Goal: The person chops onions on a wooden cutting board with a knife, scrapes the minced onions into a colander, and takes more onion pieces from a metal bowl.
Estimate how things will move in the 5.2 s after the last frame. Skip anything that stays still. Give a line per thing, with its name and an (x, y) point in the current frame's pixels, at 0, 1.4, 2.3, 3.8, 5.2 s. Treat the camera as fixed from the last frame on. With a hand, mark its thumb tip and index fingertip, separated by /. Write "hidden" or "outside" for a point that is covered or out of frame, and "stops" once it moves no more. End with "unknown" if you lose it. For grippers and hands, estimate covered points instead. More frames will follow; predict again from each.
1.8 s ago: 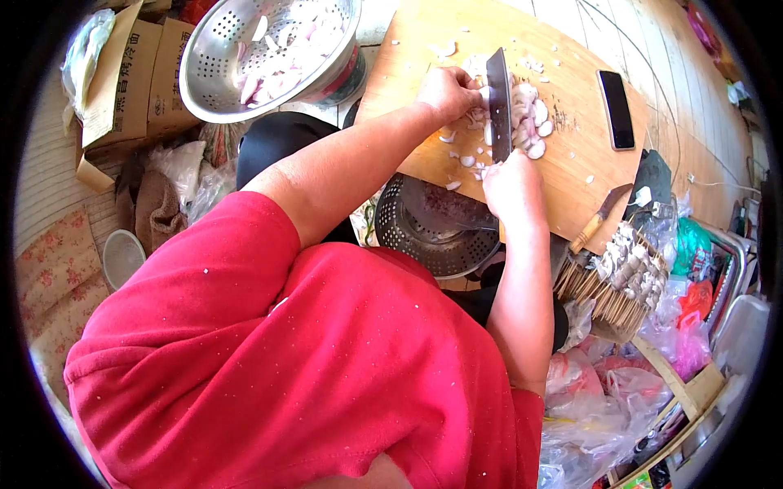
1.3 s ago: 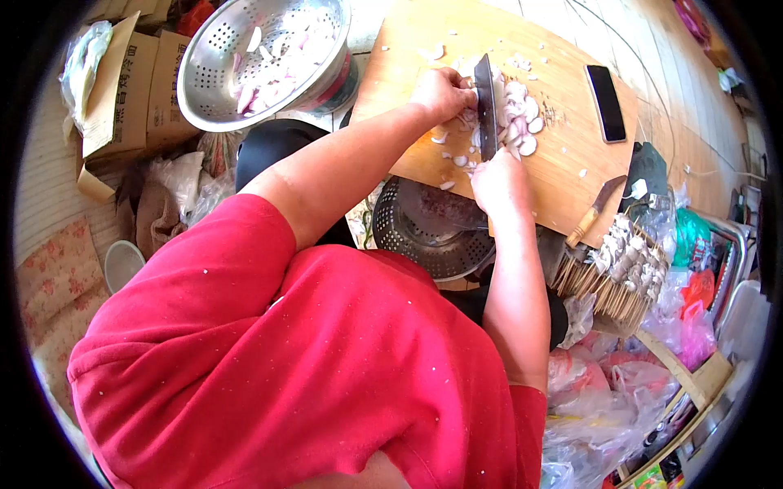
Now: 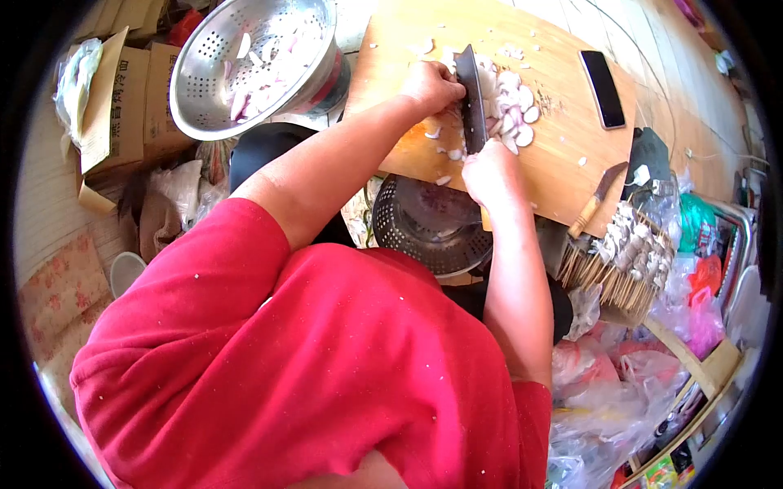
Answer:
cleaver with wooden handle: (471, 100) (554, 122) (626, 132) (576, 146) (531, 127)
pile of chopped red onion: (497, 104) (490, 112) (482, 114) (490, 119) (494, 119)
left hand: (458, 91)/(452, 90) (500, 77)/(507, 54) (473, 208)/(498, 189) (511, 146)/(529, 120) (498, 134)/(506, 114)
right hand: (474, 161)/(480, 163) (539, 190)/(544, 193) (581, 184)/(584, 186) (552, 189)/(556, 197) (514, 185)/(524, 186)

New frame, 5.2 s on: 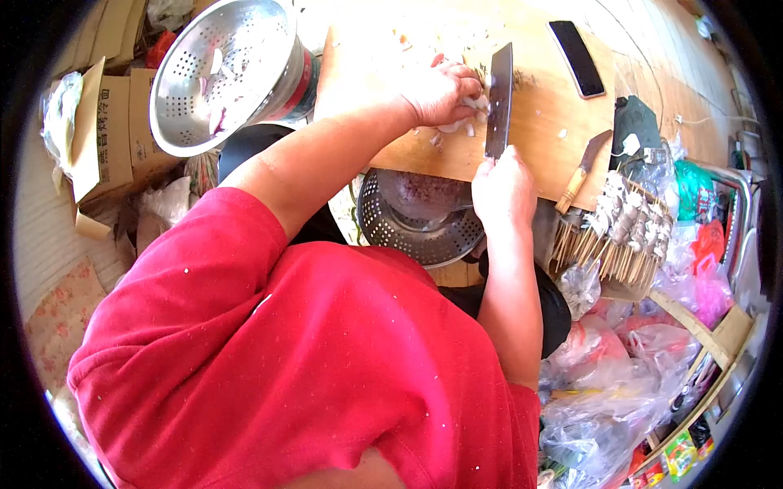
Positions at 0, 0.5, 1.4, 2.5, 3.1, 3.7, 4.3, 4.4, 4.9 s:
cleaver with wooden handle: (499, 103) (489, 102) (474, 101) (478, 96) (464, 91) (462, 86) (487, 93) (488, 94) (475, 91)
left hand: (468, 114)/(475, 94) (465, 106)/(469, 93) (453, 104)/(452, 95) (452, 91)/(449, 81) (446, 88)/(446, 76) (449, 114)/(446, 83) (459, 109)/(465, 80) (457, 109)/(464, 81) (450, 102)/(453, 80)
right hand: (488, 163)/(500, 163) (483, 158)/(494, 158) (471, 156)/(477, 159) (468, 151)/(479, 153) (463, 151)/(471, 148) (467, 148)/(472, 147) (483, 151)/(494, 148) (479, 150)/(493, 145) (465, 147)/(472, 144)

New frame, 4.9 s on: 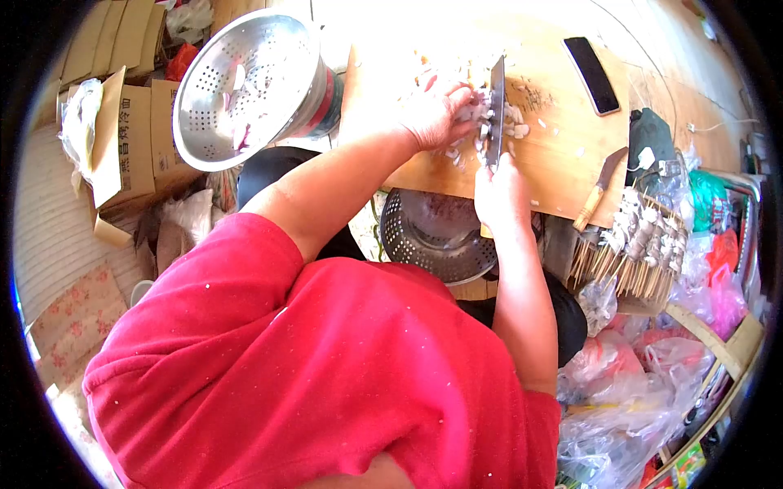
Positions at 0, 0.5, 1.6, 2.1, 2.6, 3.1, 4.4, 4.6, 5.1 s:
cleaver with wooden handle: (495, 112) (490, 105) (476, 113) (471, 112) (465, 114) (489, 103) (491, 105) (494, 102) (479, 109)
pile of chopped red onion: (480, 119) (475, 116) (469, 125) (466, 120) (460, 120) (455, 119) (477, 114) stops
left hand: (471, 124)/(474, 102) (468, 118)/(470, 101) (459, 113)/(458, 107) (451, 109)/(448, 104) (450, 78)/(447, 65) (452, 74)/(452, 61) (468, 124)/(471, 95) (465, 121)/(470, 100) (464, 119)/(466, 99)
right hand: (487, 168)/(493, 165) (482, 166)/(491, 166) (475, 172)/(485, 173) (471, 173)/(483, 173) (471, 178)/(483, 176) (490, 171)/(498, 172) (485, 162)/(497, 162) (486, 164)/(497, 165) (476, 170)/(488, 167)

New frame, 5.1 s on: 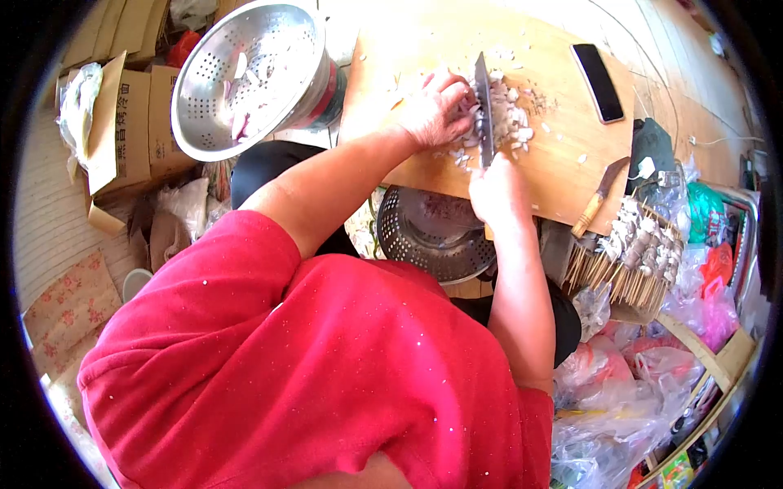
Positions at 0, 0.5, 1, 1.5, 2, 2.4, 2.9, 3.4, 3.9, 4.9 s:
cleaver with wooden handle: (485, 110) (478, 106) (467, 104) (488, 106) (498, 110) (489, 108) (504, 109) (494, 105) (482, 110) (451, 109)
pile of chopped red onion: (480, 119) (482, 118) (477, 120) (475, 118) (460, 120) (464, 121) (481, 117) (478, 117) (487, 118) (482, 114)
left hand: (468, 119)/(472, 99) (459, 111)/(461, 106) (449, 116)/(450, 108) (457, 99)/(458, 90) (473, 81)/(477, 68) (462, 153)/(454, 90) (476, 125)/(473, 83) (460, 119)/(465, 101) (461, 116)/(464, 103) (433, 114)/(436, 105)
right hand: (478, 172)/(490, 169) (477, 165)/(489, 166) (467, 167)/(477, 169) (485, 166)/(497, 168) (493, 171)/(500, 174) (486, 166)/(493, 169) (497, 165)/(509, 165) (489, 169)/(500, 170) (482, 170)/(494, 171) (462, 170)/(472, 171)

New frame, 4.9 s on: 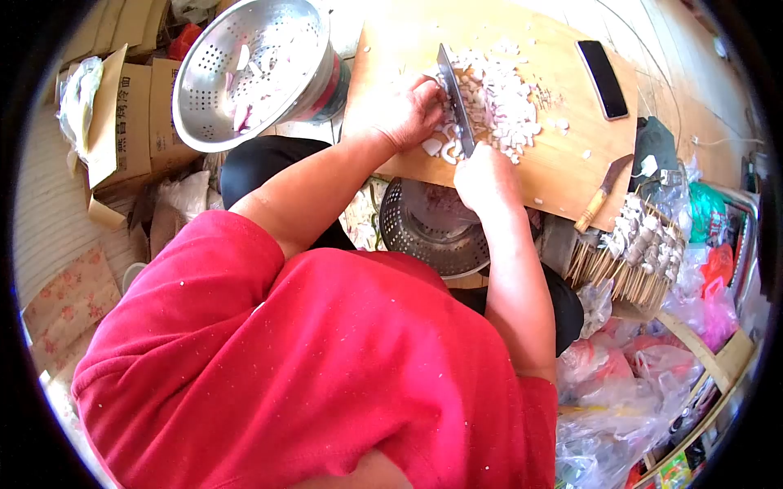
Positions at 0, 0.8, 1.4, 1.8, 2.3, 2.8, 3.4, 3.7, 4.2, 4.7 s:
cleaver with wooden handle: (456, 101) (499, 103) (486, 107) (481, 106) (464, 109) (533, 92) (531, 85) (511, 97) (493, 108) (497, 89)
pile of chopped red onion: (487, 108) (485, 106) (486, 107) (491, 103) (492, 106) (496, 98) (473, 102) (462, 102) (474, 108) (484, 108)
left hand: (438, 107)/(441, 98) (470, 128)/(465, 108) (462, 163)/(469, 154) (455, 145)/(464, 134) (441, 119)/(437, 89) (478, 129)/(480, 116) (489, 64)/(490, 53) (452, 66)/(454, 61) (463, 126)/(468, 88) (468, 112)/(472, 94)
right hand: (467, 163)/(476, 164) (500, 161)/(510, 164) (498, 166)/(508, 164) (493, 166)/(502, 165) (478, 172)/(489, 170) (516, 158)/(525, 155) (517, 156)/(525, 148) (496, 162)/(499, 159) (485, 165)/(492, 163) (490, 149)/(498, 151)

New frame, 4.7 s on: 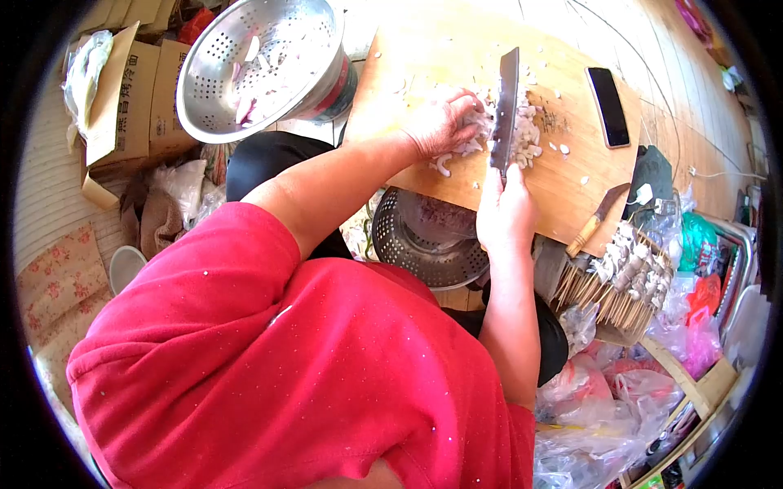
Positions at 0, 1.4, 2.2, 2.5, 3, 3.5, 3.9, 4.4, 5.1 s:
cleaver with wooden handle: (505, 110) (469, 118) (455, 116) (449, 119) (485, 115) (497, 121) (496, 120) (484, 116) (467, 116)
left hand: (473, 129)/(479, 111) (453, 128)/(455, 120) (437, 120)/(434, 114) (438, 123)/(436, 113) (465, 141)/(469, 110) (456, 83)/(437, 56) (467, 108)/(471, 98) (458, 131)/(461, 116) (448, 125)/(448, 115)
right hand: (491, 169)/(499, 171) (466, 175)/(474, 181) (458, 172)/(469, 178) (453, 173)/(466, 182) (485, 172)/(494, 176) (489, 173)/(496, 181) (491, 169)/(498, 177) (477, 170)/(487, 175) (467, 171)/(477, 178)

